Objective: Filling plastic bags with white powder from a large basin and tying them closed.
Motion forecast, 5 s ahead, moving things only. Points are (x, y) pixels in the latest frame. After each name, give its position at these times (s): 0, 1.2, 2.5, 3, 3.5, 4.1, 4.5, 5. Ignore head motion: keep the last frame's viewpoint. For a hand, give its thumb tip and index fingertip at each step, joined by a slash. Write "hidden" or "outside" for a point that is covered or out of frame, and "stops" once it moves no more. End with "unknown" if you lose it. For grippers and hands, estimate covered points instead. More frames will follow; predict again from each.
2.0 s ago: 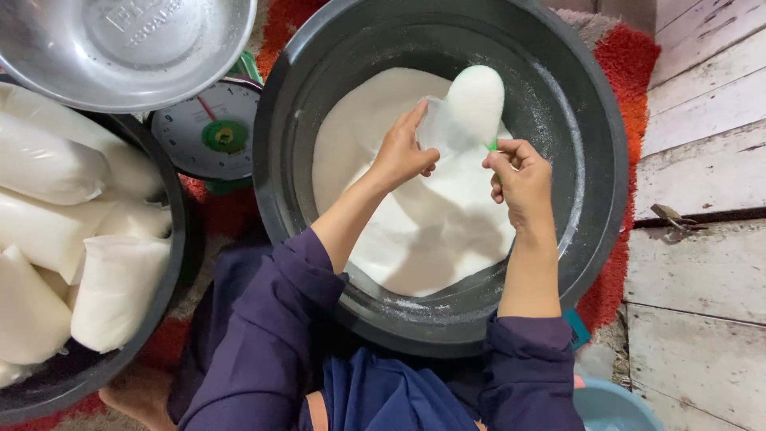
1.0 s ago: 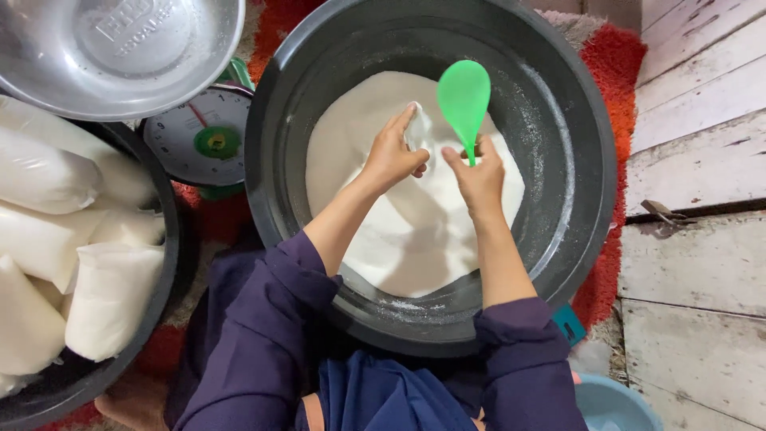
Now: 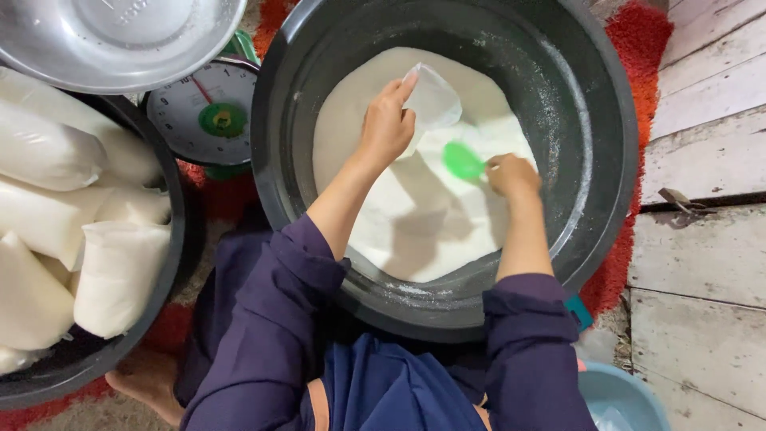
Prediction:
green plastic scoop: (467, 163) (487, 88) (373, 177) (394, 230) (465, 181) (479, 102) (475, 97) (461, 102)
clear plastic bag: (431, 108) (439, 108) (432, 111) (435, 113) (439, 116) (443, 121) (445, 119) (442, 129)
left hand: (401, 114)/(414, 78) (418, 127)/(423, 75) (406, 120)/(420, 83) (408, 123)/(424, 87) (415, 127)/(428, 90) (428, 132)/(433, 87) (427, 135)/(428, 85) (432, 139)/(440, 90)
right hand: (491, 173)/(489, 169) (502, 134)/(502, 113) (394, 188)/(386, 178) (412, 233)/(409, 231) (501, 194)/(492, 186) (490, 149)/(492, 125) (487, 140)/(492, 117) (439, 138)/(449, 133)

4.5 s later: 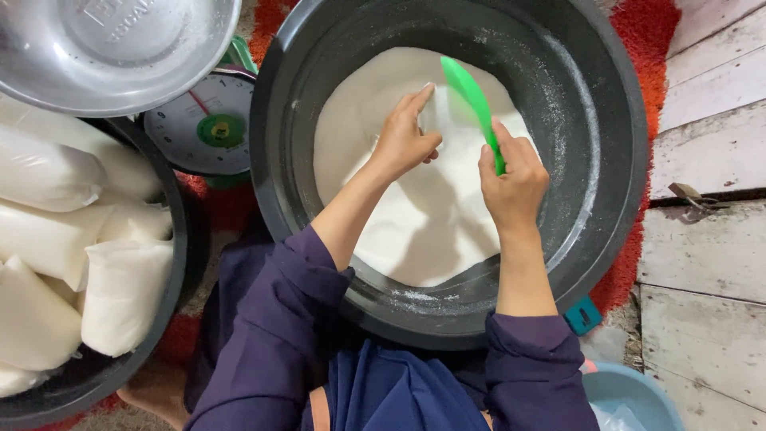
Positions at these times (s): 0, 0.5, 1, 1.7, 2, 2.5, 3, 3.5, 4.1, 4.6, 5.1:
green plastic scoop: (474, 101) (461, 103) (490, 79) (358, 155) (351, 125) (395, 222) (498, 157) (493, 101) (468, 106) (408, 178) (412, 225)
left hand: (427, 140)/(427, 88) (432, 144)/(439, 93) (426, 144)/(444, 98) (405, 127)/(428, 122) (418, 135)/(440, 105) (420, 133)/(442, 90) (419, 136)/(439, 87) (429, 138)/(433, 85) (422, 135)/(422, 84) (413, 129)/(436, 119) (415, 131)/(434, 90)
right hand: (489, 144)/(492, 120) (440, 141)/(450, 135) (475, 134)/(483, 125) (399, 190)/(398, 182) (374, 193)/(380, 190) (406, 223)/(402, 226) (538, 184)/(529, 172) (510, 152)/(508, 130) (492, 146)/(488, 122) (434, 192)/(431, 187) (429, 222)/(421, 220)

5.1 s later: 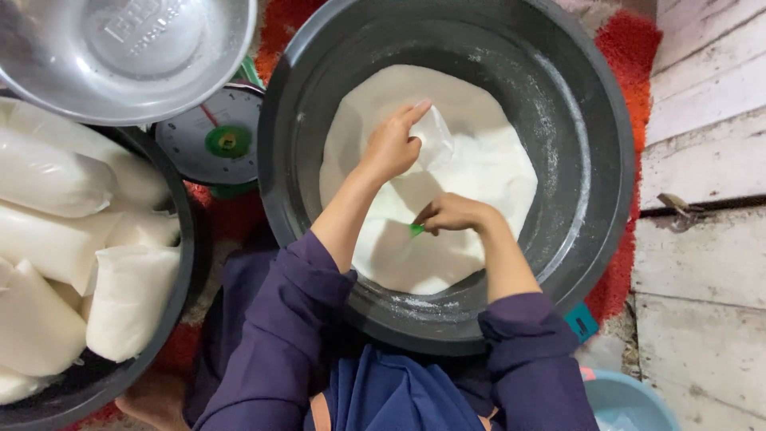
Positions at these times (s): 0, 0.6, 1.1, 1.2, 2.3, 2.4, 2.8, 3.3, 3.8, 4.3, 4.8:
green plastic scoop: (410, 232) (469, 125) (460, 116) (459, 114) (459, 101) (504, 89) (490, 94) (393, 203) (396, 239) (458, 175) (471, 113)
clear plastic bag: (432, 136) (432, 142) (432, 141) (433, 142) (442, 146) (449, 143) (446, 139) (433, 136) stops
left hand: (414, 141)/(431, 102) (411, 142)/(423, 100) (413, 141)/(416, 99) (413, 141)/(415, 100) (414, 145)/(435, 137) (410, 143)/(432, 128) (413, 144)/(434, 109) (402, 141)/(421, 114) (403, 142)/(421, 115) (408, 146)/(420, 107) (409, 143)/(416, 101)
right hand: (428, 229)/(420, 228) (496, 165)/(490, 146) (480, 161)/(478, 140) (479, 157)/(480, 138) (461, 147)/(468, 142) (476, 138)/(487, 130) (485, 131)/(484, 146) (418, 215)/(412, 200) (414, 242)/(409, 243) (498, 192)/(483, 178) (497, 157)/(497, 132)

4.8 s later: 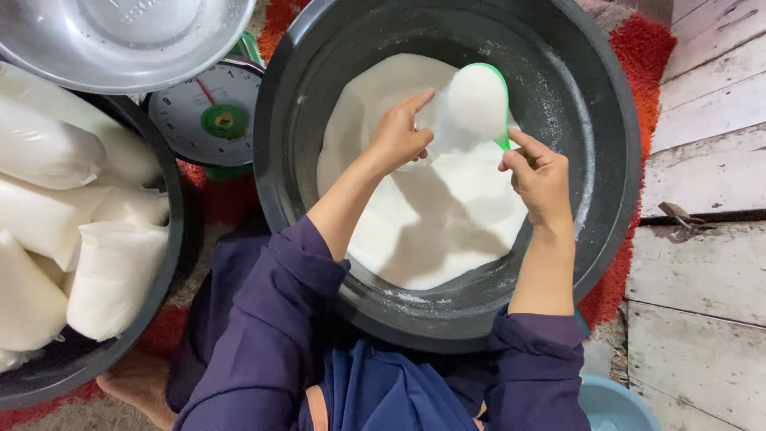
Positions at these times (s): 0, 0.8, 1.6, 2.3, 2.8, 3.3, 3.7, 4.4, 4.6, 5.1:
green plastic scoop: (485, 109) (476, 99) (476, 92) (475, 129) (391, 233) (442, 196) (475, 123) (462, 181) (433, 197) (414, 235)
clear plastic bag: (448, 127) (441, 131) (449, 137) (432, 135) (443, 134) (440, 134) (436, 134) (425, 136) (429, 138) (433, 137)
left hand: (419, 135)/(429, 93) (421, 137)/(430, 96) (429, 146)/(447, 105) (416, 135)/(426, 97) (419, 136)/(429, 95) (413, 134)/(425, 99) (415, 137)/(425, 97) (410, 133)/(419, 96) (412, 137)/(428, 102) (415, 139)/(438, 102)
right hand: (508, 156)/(509, 130) (481, 141)/(499, 114) (458, 148)/(478, 125) (503, 152)/(508, 180) (410, 242)/(405, 236) (475, 205)/(467, 200) (504, 159)/(500, 145) (507, 197)/(499, 186) (467, 207)/(460, 197) (434, 230)/(434, 234)

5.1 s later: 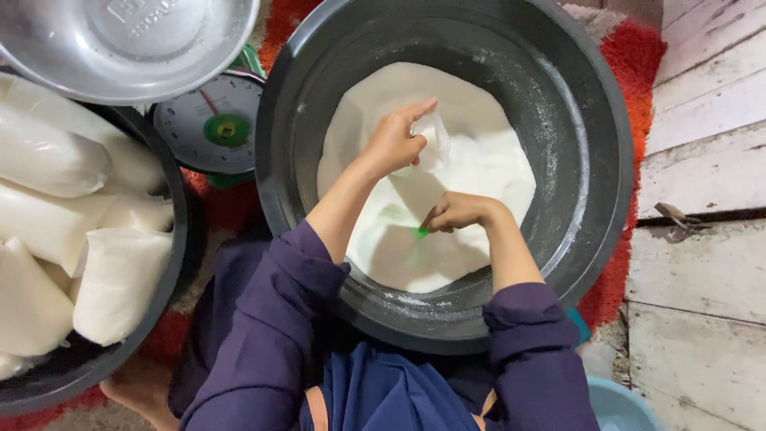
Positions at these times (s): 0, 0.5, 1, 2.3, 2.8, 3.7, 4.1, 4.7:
green plastic scoop: (413, 236) (468, 144) (459, 124) (538, 80) (515, 81) (563, 80) (510, 164) (431, 246)
clear plastic bag: (431, 139) (428, 142) (431, 138) (457, 136) (462, 144) (465, 148) (474, 143) (475, 151)
left hand: (413, 141)/(435, 104) (411, 140)/(428, 104) (414, 140)/(419, 106) (426, 140)/(453, 88) (434, 151)/(467, 99) (438, 149)/(468, 140) (446, 144)/(462, 121) (437, 169)/(476, 120)
right hand: (432, 231)/(433, 234) (500, 171)/(494, 163) (480, 153)/(481, 137) (492, 141)/(496, 139) (496, 141)/(499, 139) (523, 146)/(524, 133) (536, 180)/(535, 184) (448, 254)/(446, 252)

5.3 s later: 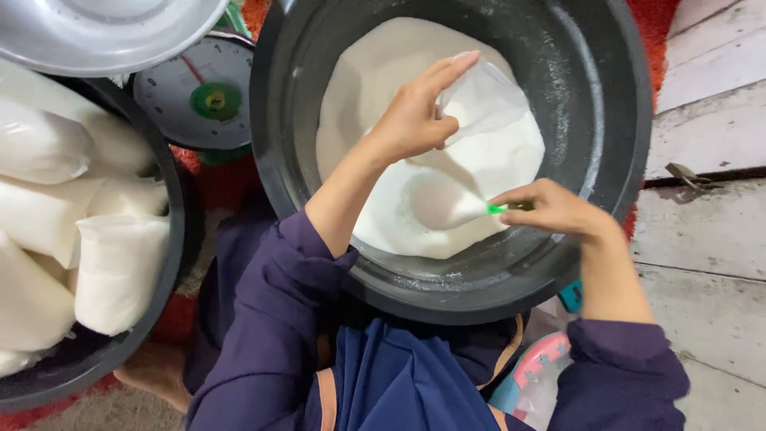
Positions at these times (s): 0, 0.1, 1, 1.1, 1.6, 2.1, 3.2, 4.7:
green plastic scoop: (461, 206) (495, 201) (557, 92) (575, 95) (440, 206) (414, 216) (540, 93) (520, 175)
clear plastic bag: (481, 105) (486, 103) (497, 103) (496, 103) (494, 103) (485, 101) (477, 106) (488, 100)
left hand: (439, 125)/(477, 59) (447, 124)/(482, 58) (468, 126)/(505, 57) (462, 121)/(499, 56) (453, 114)/(492, 60) (449, 115)/(485, 53) (459, 126)/(499, 54) (452, 123)/(492, 54)
right hand: (509, 223)/(494, 206) (547, 221)/(530, 203) (605, 106)/(631, 116) (637, 116)/(652, 132) (469, 212)/(461, 200) (447, 218)/(440, 216) (611, 103)/(631, 113) (575, 189)/(566, 176)

